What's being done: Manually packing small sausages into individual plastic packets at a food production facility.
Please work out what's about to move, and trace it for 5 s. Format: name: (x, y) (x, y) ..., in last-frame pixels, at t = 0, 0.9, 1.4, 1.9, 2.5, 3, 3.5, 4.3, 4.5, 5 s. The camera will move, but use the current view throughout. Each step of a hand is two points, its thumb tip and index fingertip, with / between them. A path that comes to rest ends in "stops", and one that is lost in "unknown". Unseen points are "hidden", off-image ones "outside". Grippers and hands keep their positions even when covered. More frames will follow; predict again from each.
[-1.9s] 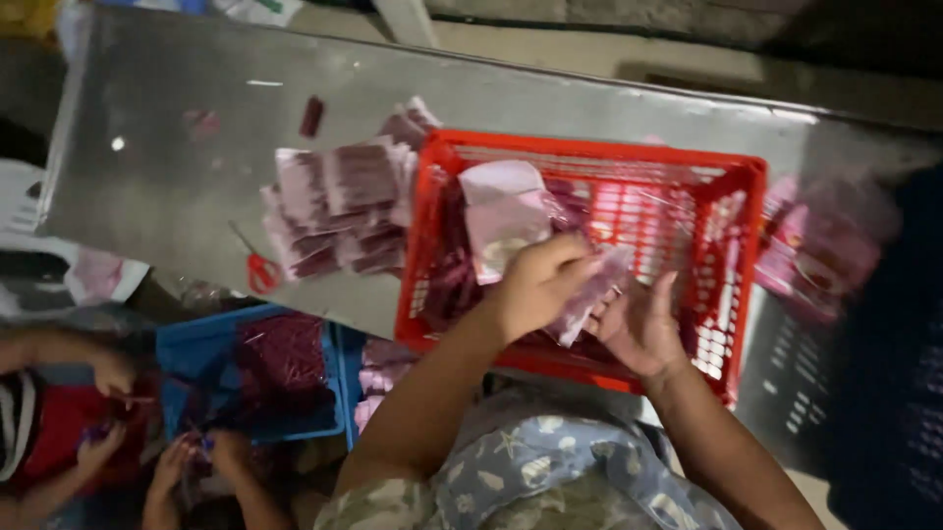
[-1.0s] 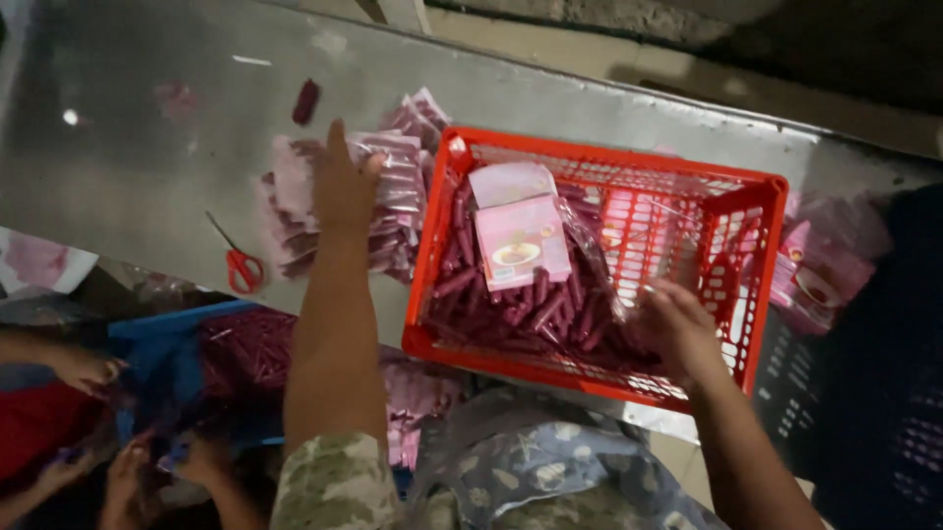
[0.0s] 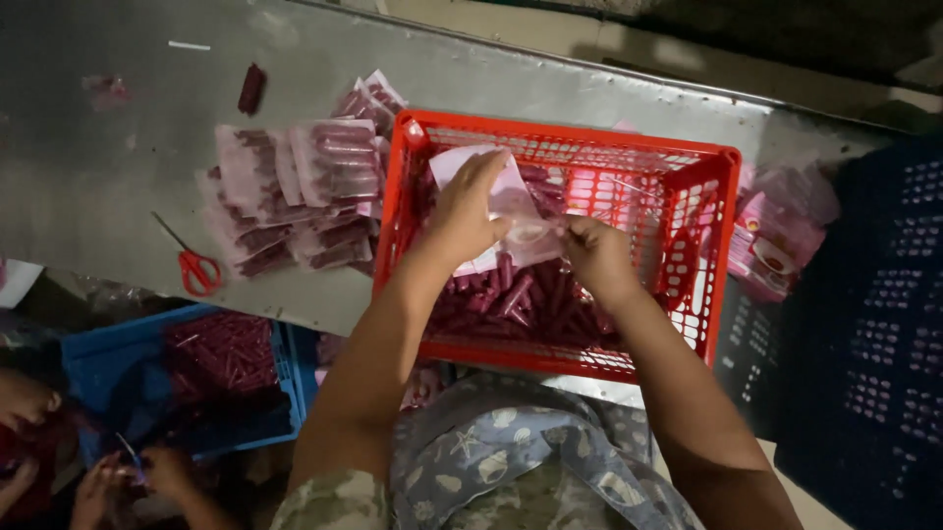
pink printed plastic packet: (523, 233) (587, 260) (576, 239) (613, 269) (709, 264) (829, 328) (824, 335) (721, 277) (664, 244) (612, 253)
handful of small red sausages: hidden hidden hidden hidden hidden hidden hidden (585, 286) (584, 279) (563, 274)
left hand: (509, 223)/(506, 153) (547, 255)/(569, 236) (568, 260)/(565, 247) (619, 241)/(639, 204) (673, 281)/(671, 257) (627, 347)/(654, 306) (641, 329)/(630, 319) (606, 289)/(598, 286) (608, 304)/(597, 291) (576, 287)/(567, 276)
right hand: (555, 232)/(551, 228) (594, 253)/(594, 250) (626, 275)/(664, 229) (630, 261)/(624, 244) (752, 262)/(768, 247) (884, 321)/(905, 317) (890, 321)/(896, 306) (765, 260)/(762, 263) (672, 248)/(671, 260) (613, 250)/(616, 274)

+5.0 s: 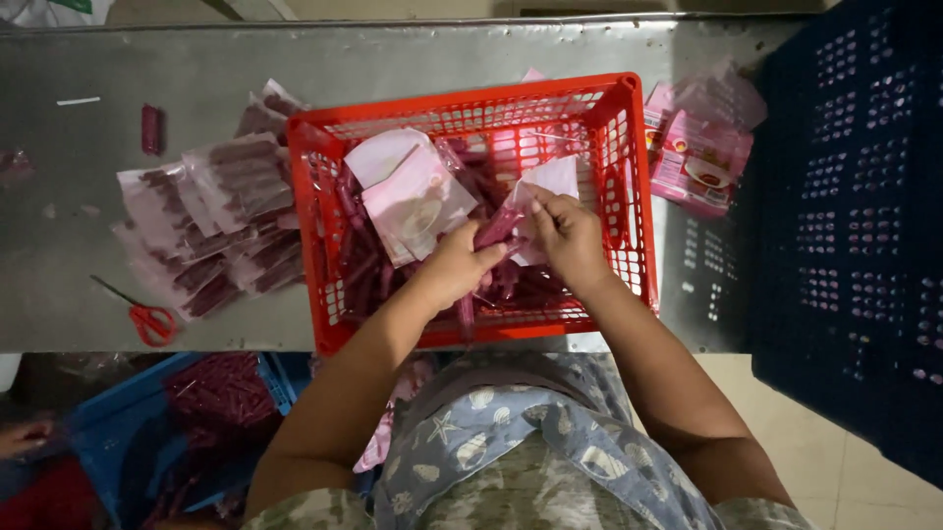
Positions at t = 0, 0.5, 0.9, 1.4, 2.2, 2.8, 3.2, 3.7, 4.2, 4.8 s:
pink printed plastic packet: (539, 206) (513, 219) (515, 217) (519, 212) (532, 199) (598, 188) (605, 191) (533, 213) (509, 232) (500, 219)
small red sausage: hidden hidden hidden hidden (502, 230) (556, 193) hidden hidden hidden hidden
small red sausage: hidden hidden hidden hidden hidden hidden hidden (445, 204) (471, 223) hidden
left hand: (504, 249)/(497, 240) (486, 235)/(493, 224) (441, 234)/(424, 187) (503, 181)/(510, 167) (499, 227)/(506, 175) (548, 215)/(563, 160) (476, 275)/(467, 249) (427, 202)/(407, 178) (468, 222)/(465, 196) (485, 285)/(476, 249)
right hand: (525, 204)/(534, 227) (518, 207)/(500, 200) (533, 202)/(520, 189) (526, 197)/(510, 193) (559, 196)/(530, 169) (591, 181)/(578, 154) (641, 186)/(598, 173) (569, 195)/(523, 191) (531, 209)/(490, 204) (492, 262)/(486, 207)

